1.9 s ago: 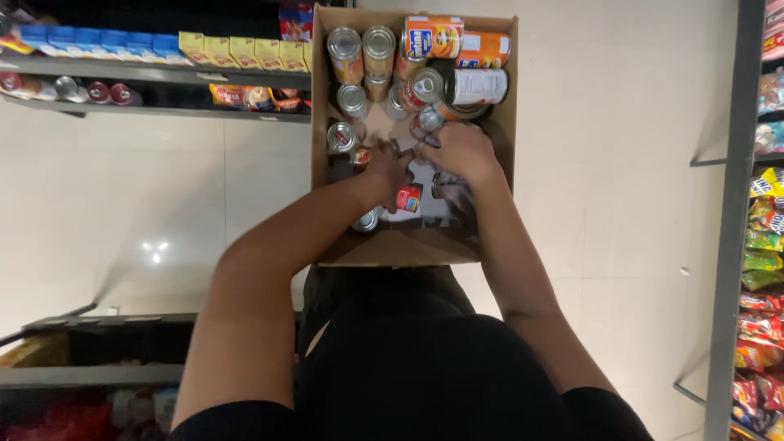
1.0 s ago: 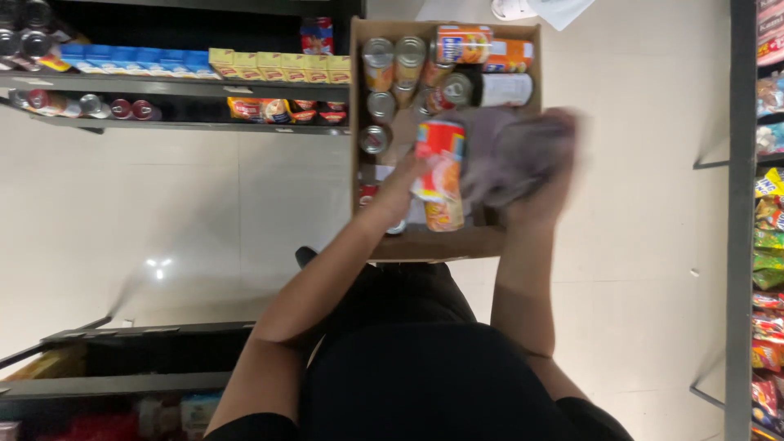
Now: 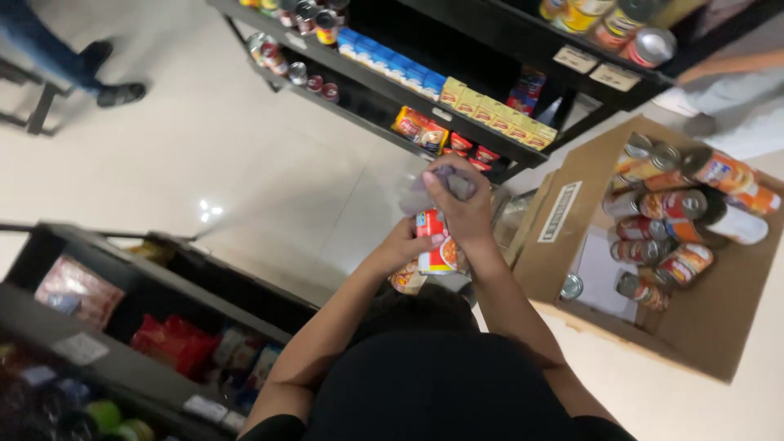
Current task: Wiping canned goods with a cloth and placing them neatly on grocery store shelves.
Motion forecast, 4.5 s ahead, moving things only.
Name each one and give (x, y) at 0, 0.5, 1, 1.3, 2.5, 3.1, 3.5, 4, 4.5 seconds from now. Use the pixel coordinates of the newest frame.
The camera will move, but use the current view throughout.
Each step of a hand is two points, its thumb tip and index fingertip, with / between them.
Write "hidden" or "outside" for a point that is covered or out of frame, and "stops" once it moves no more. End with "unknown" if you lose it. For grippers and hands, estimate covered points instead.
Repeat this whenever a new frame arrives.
red labeled can: (435, 241) (474, 187) (483, 241) (475, 186) (463, 244) (394, 219) (429, 237) (498, 247) (496, 192)
orange and yellow can: (407, 278) (457, 262) (458, 282) (447, 267) (418, 264) (368, 257) (385, 254) (452, 262) (459, 250)
gray-purple cloth: (439, 187) (520, 242) (544, 282) (491, 242) (531, 225) (413, 179) (441, 202) (569, 236) (510, 242)
left hand: (440, 239)/(447, 234) (473, 198)/(497, 207) (485, 245)/(498, 223) (469, 195)/(496, 213) (464, 253)/(467, 242) (401, 223)/(394, 222) (435, 240)/(432, 192) (500, 250)/(512, 236) (496, 212)/(500, 203)
right hand: (424, 180)/(427, 177) (518, 286)/(544, 255) (510, 290)/(534, 265) (452, 276)/(461, 249) (540, 216)/(549, 192) (402, 170)/(401, 169) (438, 197)/(423, 187) (584, 231)/(574, 218) (484, 244)/(486, 244)

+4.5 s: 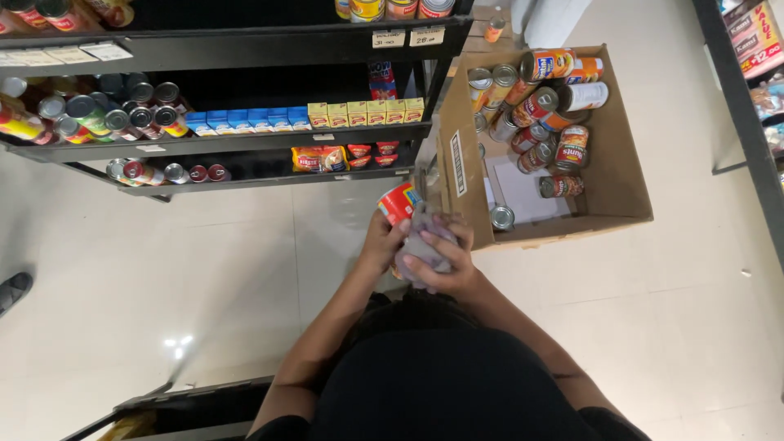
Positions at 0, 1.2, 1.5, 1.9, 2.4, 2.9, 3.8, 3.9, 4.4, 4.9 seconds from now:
red labeled can: (399, 205) (417, 271) (435, 259) (433, 171) (419, 266) (531, 252) (494, 199) (476, 202) (453, 267) (332, 204)
orange and yellow can: (397, 271) (400, 286) (401, 290) (411, 224) (415, 307) (501, 292) (517, 257) (504, 257) (415, 260) (320, 263)
gray-purple cloth: (424, 247) (440, 233) (466, 215) (535, 182) (451, 231) (550, 199) (554, 217) (538, 227) (460, 232) (352, 168)
left hand: (408, 222)/(408, 211) (417, 284)/(402, 266) (435, 267)/(433, 257) (433, 175)/(427, 174) (421, 271)/(413, 256) (537, 254)/(518, 248) (488, 202)/(501, 199) (473, 205)/(480, 204) (455, 284)/(426, 261) (328, 212)/(334, 205)
right hand: (406, 260)/(403, 261) (445, 260)/(426, 223) (456, 212)/(450, 204) (522, 147)/(512, 107) (447, 240)/(395, 225) (540, 201)/(529, 201) (524, 231)/(547, 224) (514, 236)/(533, 210) (456, 269)/(444, 215) (332, 164)/(345, 150)

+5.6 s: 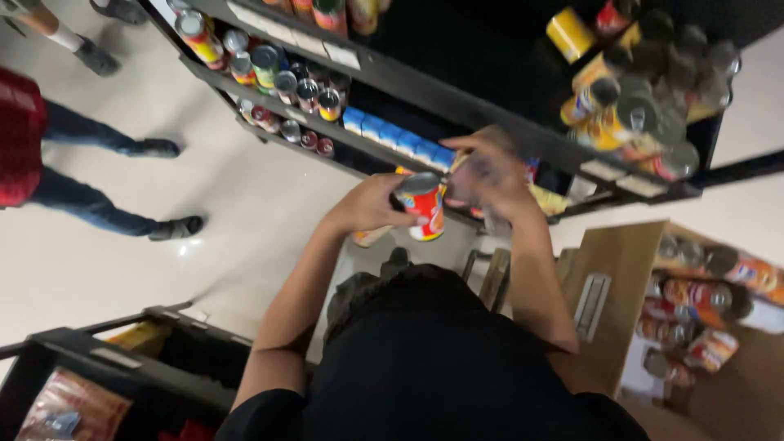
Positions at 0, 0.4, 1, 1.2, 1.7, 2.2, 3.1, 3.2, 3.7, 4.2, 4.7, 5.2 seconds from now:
red labeled can: (423, 206) (397, 89) outside outside outside stops
orange and yellow can: (370, 234) (347, 136) (307, 43) (313, 35) (344, 80) (378, 118) (479, 182) (500, 194) (570, 234) (508, 217) (453, 201) (393, 151)
gray-purple cloth: (480, 184) (426, 112) (428, 37) (434, 31) (383, 54) (411, 96) (490, 213) (505, 225) (580, 269) (537, 221) (489, 175) (442, 126)
left hand: (422, 219)/(422, 177) (384, 118)/(387, 96) (344, 13)/(342, 13) (350, 8)/(351, 9) (356, 13)/(386, 5) (393, 53)/(435, 69) (474, 172)/(479, 168) (488, 201)/(493, 185) (566, 255)/(561, 232) (500, 175)/(544, 204) (455, 184)/(464, 177) (407, 146)/(406, 131)
right hand: (459, 183)/(450, 150) (396, 106)/(407, 63) (375, 11)/outside outside (371, 47)/(380, 41) (405, 86)/(414, 87) (500, 200)/(515, 197) (527, 213)/(535, 209) (603, 257)/(605, 258) (518, 217)/(532, 204) (485, 170)/(486, 153) (459, 108)/(451, 105)

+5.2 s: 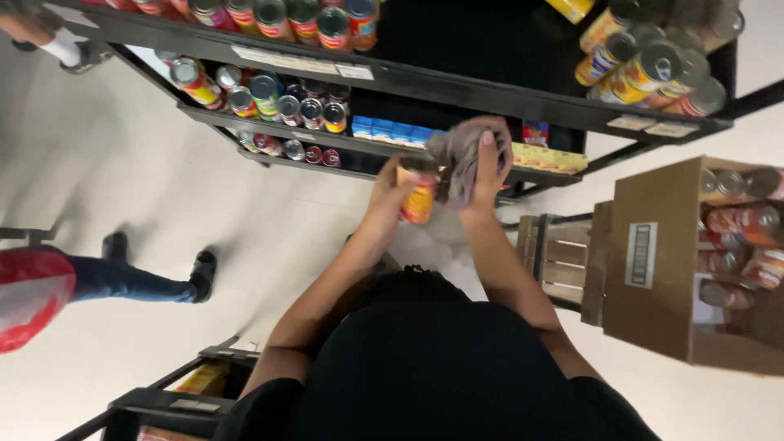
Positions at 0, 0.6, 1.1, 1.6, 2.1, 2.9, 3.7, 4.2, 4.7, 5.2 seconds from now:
orange and yellow can: (416, 190) (334, 107) (349, 44) outside outside hidden outside stops
gray-purple cloth: (468, 157) (377, 134) (389, 100) (407, 23) (400, 44) (398, 36) (527, 101) (413, 34) (411, 27) (333, 106)
left hand: (428, 180)/(419, 159) (345, 98)/(351, 94) (361, 24)/(366, 26) outside (361, 11)/outside outside (534, 123)/(517, 84) (430, 47)/(414, 7) (425, 43)/(406, 1) (338, 99)/(312, 97)
right hand: (485, 136)/(472, 132) (362, 134)/(372, 104) (379, 102)/(390, 68) (398, 32)/outside (381, 17)/outside (389, 5)/outside (574, 109)/(553, 65) outside outside (349, 88)/(329, 79)

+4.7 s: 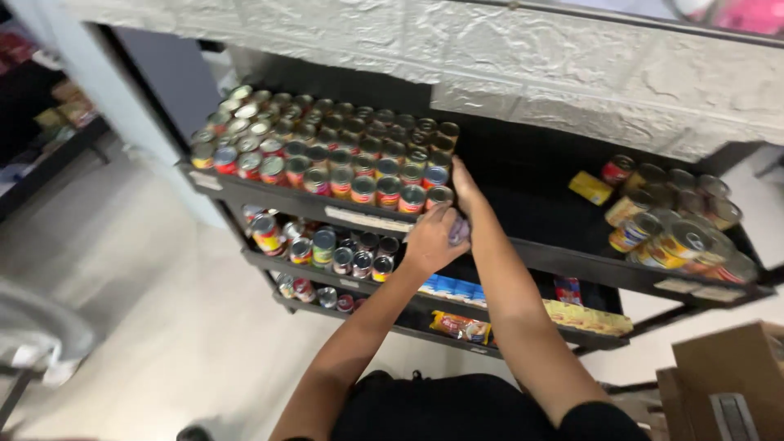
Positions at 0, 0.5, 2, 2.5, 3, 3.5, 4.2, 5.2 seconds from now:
gray-purple cloth: (457, 229) (394, 320) (415, 404) (430, 397) (425, 383) (405, 344) outside outside
left hand: (467, 240)/(454, 213) (398, 277)/(376, 273) (392, 353)/(367, 355) (399, 350)/(378, 344) (388, 320)/(378, 303) (389, 290)/(384, 276) outside/(688, 429) (683, 398)/(684, 380)
right hand: (453, 155)/(433, 164) (407, 269)/(390, 260) (393, 327)/(392, 310) (408, 316)/(412, 299) (395, 284)/(396, 243) (403, 274)/(400, 245) outside/(696, 424) (697, 415)/(726, 397)

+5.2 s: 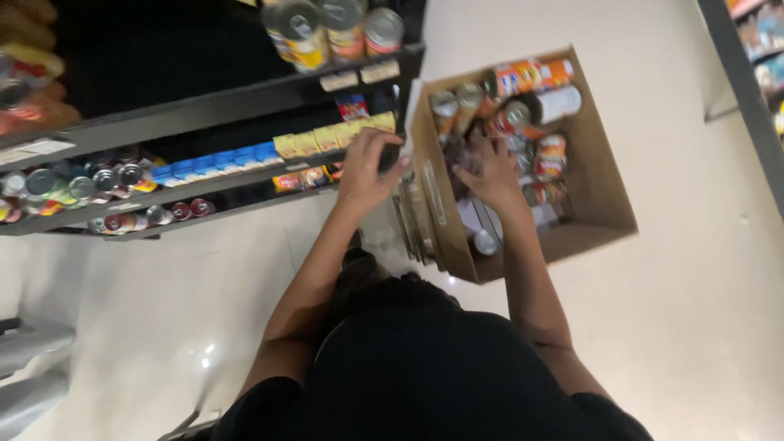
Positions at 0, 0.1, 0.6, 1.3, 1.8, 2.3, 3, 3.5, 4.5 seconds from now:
gray-purple cloth: (466, 159) (483, 207) stops
large yellow pull-tab can: (301, 33) (301, 33) (307, 27) (299, 51) (300, 45) (304, 48) (297, 46) (403, 45) (535, 235)
small blue and yellow can: (277, 29) (277, 29) (294, 27) (302, 64) (299, 60) (298, 75) (298, 80) (370, 62) (511, 222)
left hand: (406, 161)/(397, 144) (370, 142)/(357, 123) (314, 51)/outside (310, 76)/(311, 48) (303, 82)/(317, 46) (305, 82)/(314, 48) (317, 88)/(319, 42) (394, 92)/(400, 31) (498, 248)/(499, 239)
right hand: (457, 168)/(478, 140) (444, 150)/(456, 121) (302, 55)/(352, 7) (305, 80)/(331, 9) (309, 69)/(329, 13) (311, 89)/(329, 21) (313, 86)/(330, 29) (400, 81)/(452, 51) (509, 251)/(525, 240)

